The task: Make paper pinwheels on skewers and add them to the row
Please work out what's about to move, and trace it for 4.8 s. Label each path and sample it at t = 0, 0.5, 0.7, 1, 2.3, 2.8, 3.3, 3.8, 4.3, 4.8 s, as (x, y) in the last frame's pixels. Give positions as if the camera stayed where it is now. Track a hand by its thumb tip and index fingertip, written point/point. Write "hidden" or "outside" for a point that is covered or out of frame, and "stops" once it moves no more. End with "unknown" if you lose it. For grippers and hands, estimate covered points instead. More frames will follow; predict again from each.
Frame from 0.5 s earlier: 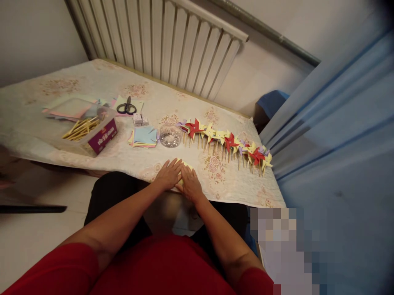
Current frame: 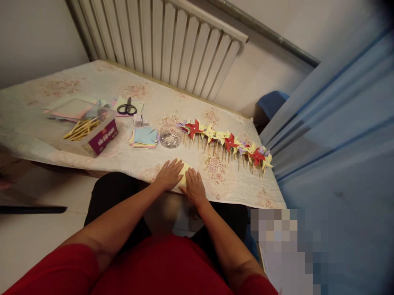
left hand: (181, 175)/(184, 165) (181, 175)/(185, 166) (181, 175)/(185, 166) (180, 175)/(184, 166) (176, 172)/(181, 164) (175, 172)/(181, 164) (175, 172)/(181, 164) (175, 172)/(181, 165) (174, 172)/(180, 165) (176, 165)/(174, 160)
right hand: (179, 186)/(185, 172) (174, 185)/(180, 168) (174, 185)/(180, 169) (174, 185)/(180, 169) (174, 188)/(176, 173) (175, 193)/(177, 176) (177, 190)/(180, 175) (177, 182)/(183, 169) (189, 178)/(192, 168) (194, 173)/(195, 168)

